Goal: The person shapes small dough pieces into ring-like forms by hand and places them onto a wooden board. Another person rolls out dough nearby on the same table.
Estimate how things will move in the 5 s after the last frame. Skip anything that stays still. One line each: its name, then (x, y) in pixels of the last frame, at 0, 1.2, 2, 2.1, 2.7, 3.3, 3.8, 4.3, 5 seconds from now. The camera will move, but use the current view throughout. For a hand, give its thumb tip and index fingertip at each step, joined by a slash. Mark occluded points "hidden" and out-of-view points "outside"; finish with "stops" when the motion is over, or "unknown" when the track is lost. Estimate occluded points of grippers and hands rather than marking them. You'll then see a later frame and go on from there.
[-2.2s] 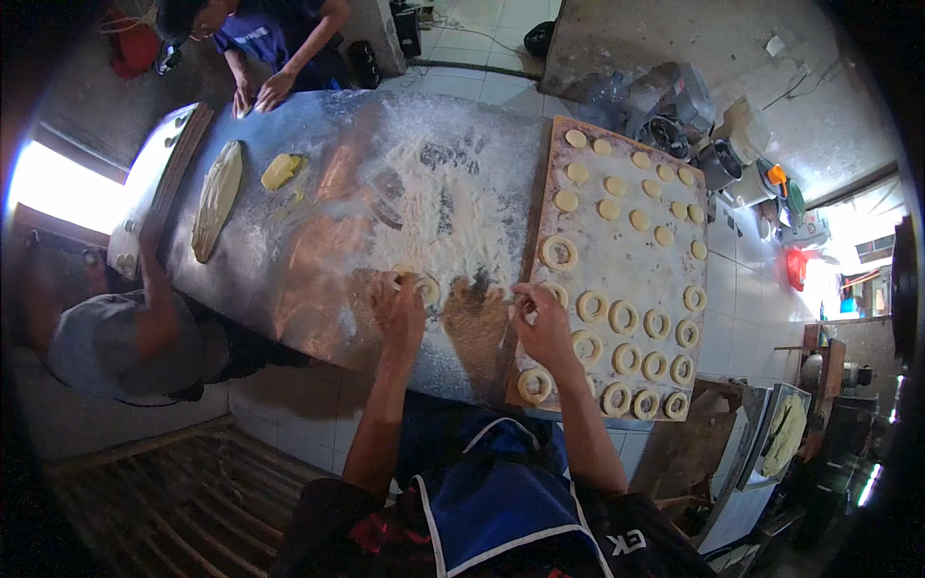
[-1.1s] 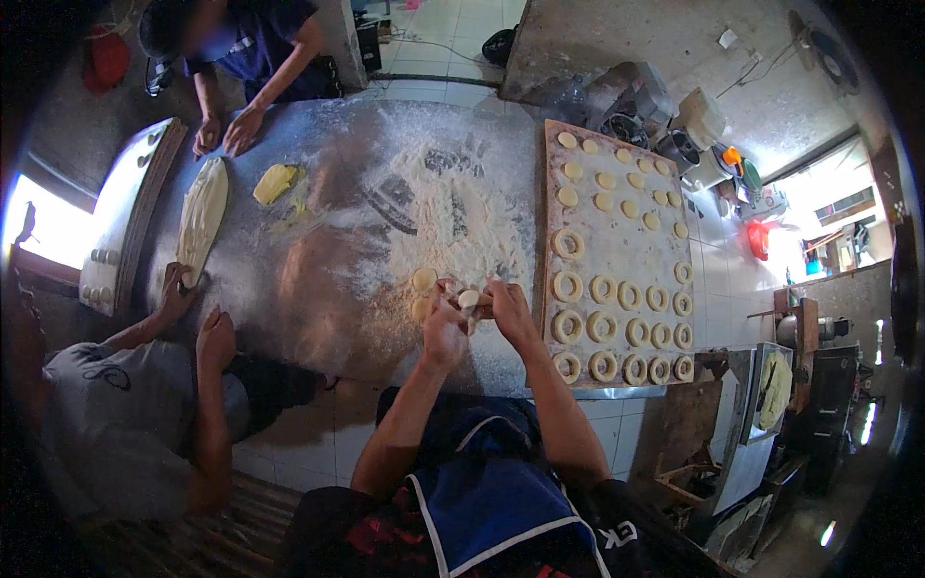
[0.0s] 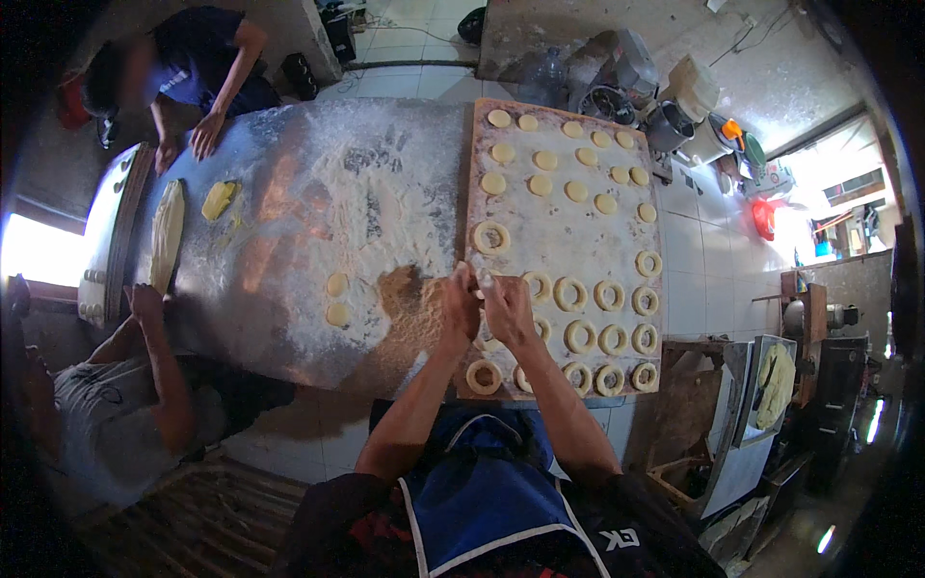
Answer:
small dough piece: (478, 295) (526, 241) stops
small dough piece: (337, 285) (331, 285) (342, 310) (345, 311) (370, 296) (457, 288) (546, 274) (566, 251) (566, 251)
left hand: (470, 266)/(477, 278) (326, 294)/(313, 282) (347, 309)/(340, 296) (340, 310)/(332, 295) (347, 276)/(363, 284) (428, 256)/(446, 274) (526, 251)/(529, 256) (516, 242)/(514, 223) (339, 328)/(330, 314)
right hand: (483, 277)/(485, 292) (517, 270)/(517, 246) (355, 311)/(360, 276) (349, 314)/(351, 280) (381, 276)/(386, 303) (468, 277)/(473, 302) (559, 276)/(551, 277) (582, 283)/(596, 257) (378, 324)/(378, 303)

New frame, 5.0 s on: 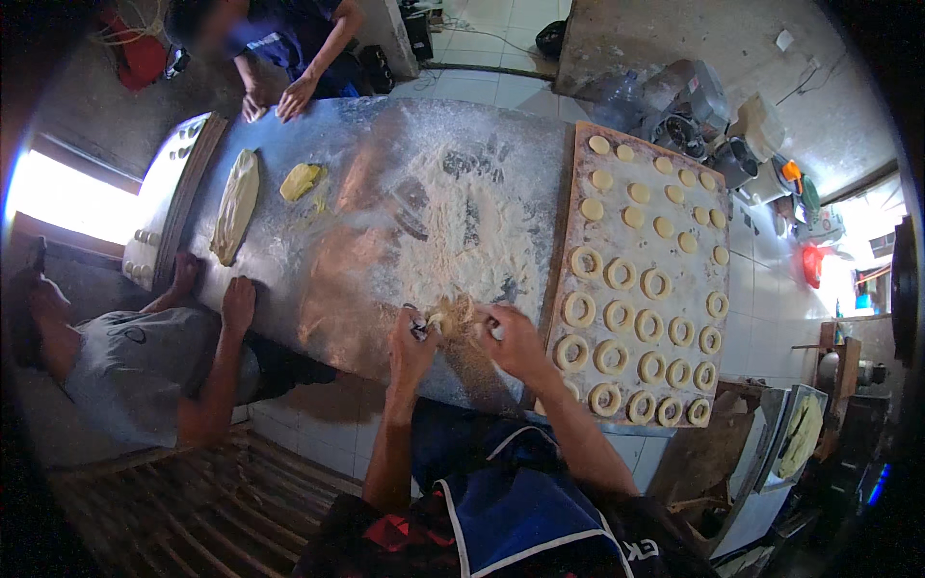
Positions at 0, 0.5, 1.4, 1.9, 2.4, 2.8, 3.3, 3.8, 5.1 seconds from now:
small dough piece: (435, 321) (452, 318) (525, 316) (599, 320) (657, 316) (694, 303) (689, 290) stops
small dough piece: (720, 254) (720, 254) (720, 254) (720, 254) (720, 254) (720, 254) (720, 253) (701, 278) (493, 323)
small dough piece: (688, 243) (688, 243) (688, 243) (688, 243) (688, 243) (688, 243) (688, 243) (657, 255) (440, 317)
left hand: (429, 328)/(421, 313) (447, 324)/(447, 312) (500, 296)/(514, 303) (591, 287)/(595, 299) (659, 293)/(649, 299) (689, 273)/(681, 274) (681, 272)/(680, 257) (657, 266)/(647, 243) (493, 335)/(481, 301)
right hand: (479, 330)/(480, 309) (454, 324)/(465, 298) (543, 302)/(533, 320) (609, 311)/(597, 326) (668, 307)/(654, 320) (690, 312)/(693, 301) (716, 265)/(722, 246) (695, 281)/(701, 266) (521, 299)/(514, 298)

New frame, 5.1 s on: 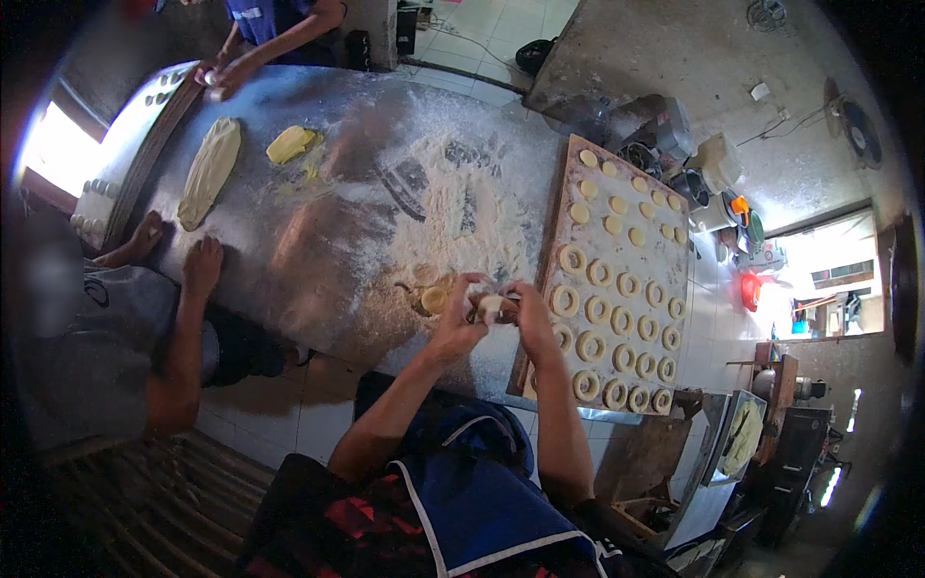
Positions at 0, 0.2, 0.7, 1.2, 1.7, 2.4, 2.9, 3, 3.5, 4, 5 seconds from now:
small dough piece: (491, 306) (512, 304) (559, 313) (621, 306) (663, 305) (679, 279) stops
small dough piece: (636, 236) (636, 236) (636, 236) (636, 236) (636, 236) (636, 236) (636, 236) (636, 235) (533, 247) (494, 268) (562, 285)
small dough piece: (613, 224) (613, 224) (613, 224) (613, 224) (613, 224) (613, 224) (555, 250) (542, 256) (463, 291) stops
left hand: (494, 318)/(485, 283) (493, 293)/(493, 281) (533, 279)/(544, 297) (607, 278)/(609, 296) (650, 276)/(646, 289) (674, 271)/(671, 259) (614, 226)/(612, 211) (599, 227)/(598, 211) (465, 289)/(462, 271) (491, 272)/(485, 259) (530, 257)/(541, 274)
right hand: (515, 286)/(505, 287) (535, 283)/(512, 294) (580, 299)/(558, 315) (639, 296)/(620, 319) (669, 304)/(659, 304) (676, 295)/(681, 287) (656, 264)/(658, 253) (631, 245)/(631, 236) (529, 254)/(531, 245) (499, 275)/(515, 259) (583, 269)/(565, 283)

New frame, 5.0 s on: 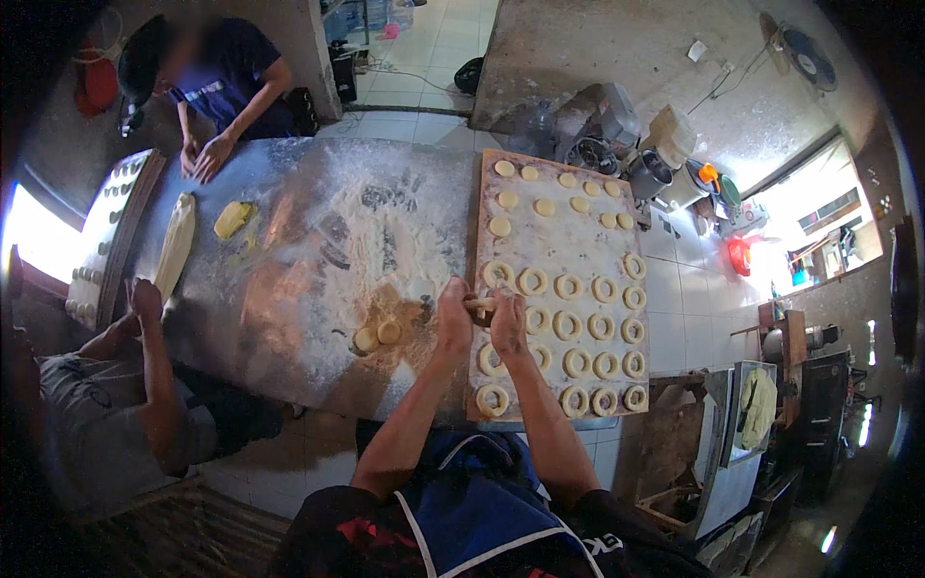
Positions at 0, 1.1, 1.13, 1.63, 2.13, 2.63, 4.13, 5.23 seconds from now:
small dough piece: (480, 303) (595, 290) (593, 289) (601, 257) stops
small dough piece: (389, 332) (389, 332) (389, 332) (389, 332) (389, 332) (387, 333) (474, 322) (574, 274)
left hand: (448, 282)/(465, 296) (579, 264)/(575, 276) (577, 262)/(575, 273) (578, 244)/(572, 236) (569, 271)/(563, 257) (390, 342)/(384, 327) (452, 299)/(462, 315) (549, 245)/(541, 242)
right hand: (495, 284)/(488, 301) (612, 273)/(589, 292) (609, 273)/(589, 292) (606, 270)/(617, 260) (604, 288)/(610, 269) (469, 339)/(466, 323) (482, 312)/(482, 335) (580, 265)/(575, 267)

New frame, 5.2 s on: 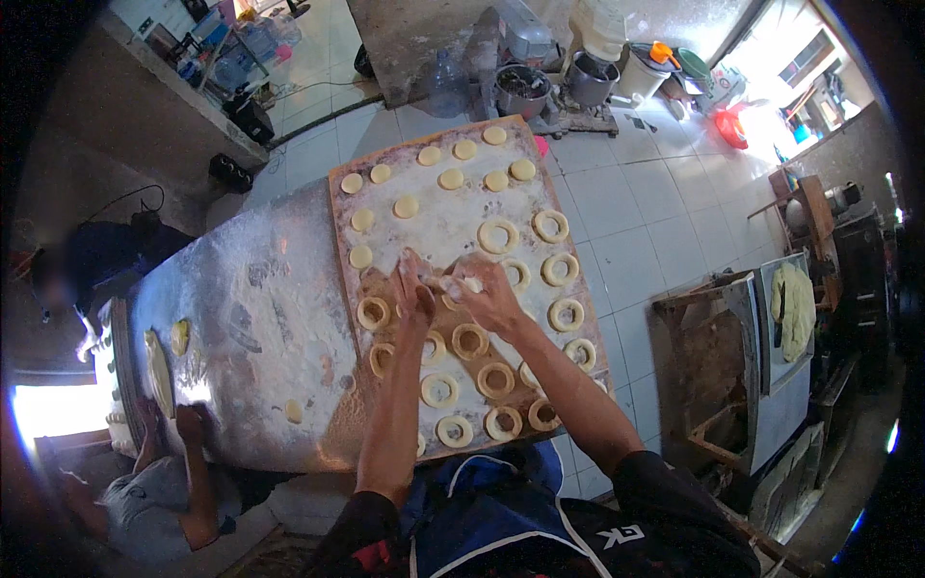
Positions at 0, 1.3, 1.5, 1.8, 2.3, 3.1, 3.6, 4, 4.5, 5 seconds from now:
small dough piece: (293, 410) (312, 403) (307, 408) (303, 417) (332, 400) (396, 364) (411, 313) (412, 264) stops
small dough piece: (451, 282) (445, 250) stops
small dough piece: (360, 256) (360, 256) (360, 256) (360, 256) (360, 256) (360, 256) (360, 256) (360, 256) (353, 249) (296, 400)
small dough piece: (406, 207) (406, 207) (406, 207) (406, 207) (406, 207) (406, 207) (406, 207) (406, 207) (409, 202) (327, 366)
left hand: (413, 257)/(414, 251) (308, 409)/(304, 403) (303, 415)/(304, 405) (294, 416)/(289, 407) (312, 391)/(318, 384) (362, 340)/(378, 338) (381, 294)/(393, 287) (394, 251)/(385, 248) (363, 254)/(344, 234) (306, 393)/(292, 389)
right hand: (450, 273)/(452, 272) (330, 413)/(324, 396) (317, 412)/(311, 392) (309, 419)/(296, 389) (339, 374)/(337, 387) (387, 353)/(395, 351) (407, 305)/(418, 311) (430, 276)/(437, 237) (422, 209)/(414, 198) (336, 358)/(333, 344)

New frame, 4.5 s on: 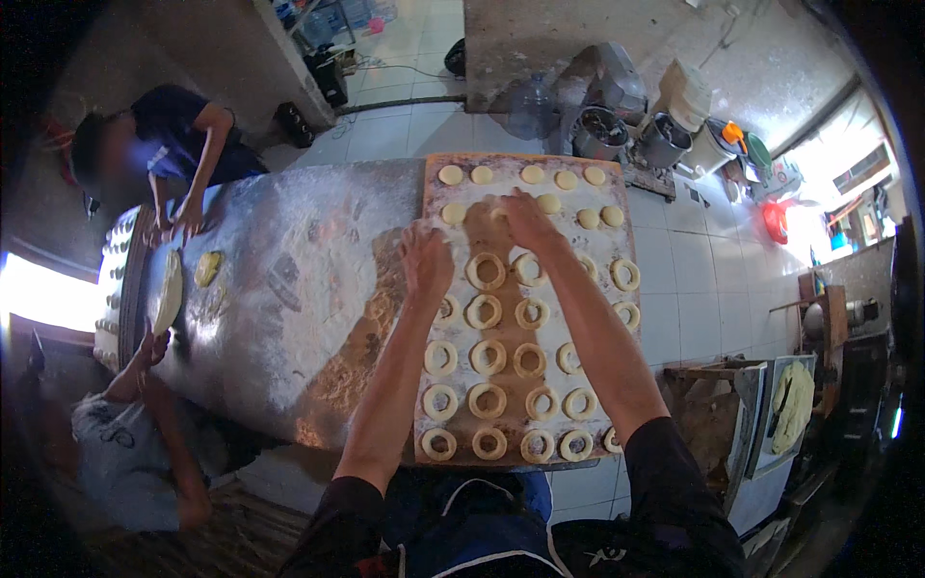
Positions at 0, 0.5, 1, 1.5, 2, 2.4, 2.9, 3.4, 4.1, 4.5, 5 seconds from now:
small dough piece: (438, 238) (326, 372) (325, 373) (324, 374) (324, 374) (324, 374) (324, 374) (324, 374) (324, 374) hidden hidden
small dough piece: (499, 211) (368, 346) (348, 368) (348, 384) (387, 363) (424, 351) (447, 343) (440, 263) stops
small dough piece: (454, 212) (454, 212) (454, 212) (454, 212) (454, 212) (454, 212) (454, 212) (454, 212) (454, 221) (376, 317) (344, 351)
left hand: (442, 246)/(431, 221) (337, 367)/(324, 359) (344, 367)/(349, 361) (347, 385)/(340, 363) (369, 351)/(378, 356) (401, 329)/(418, 336) (420, 314)/(439, 321) (411, 254)/(407, 252) (384, 312)/(377, 301) (337, 365)/(333, 354) (343, 353)/(346, 341)
right hand: (508, 222)/(503, 209) (382, 341)/(382, 326) (356, 371)/(373, 355) (355, 380)/(358, 361) (396, 340)/(400, 361) (425, 339)/(433, 348) (450, 324)/(456, 344) (454, 274)/(458, 259) (452, 231)/(456, 220) (380, 312)/(383, 294) (352, 357)/(361, 333)

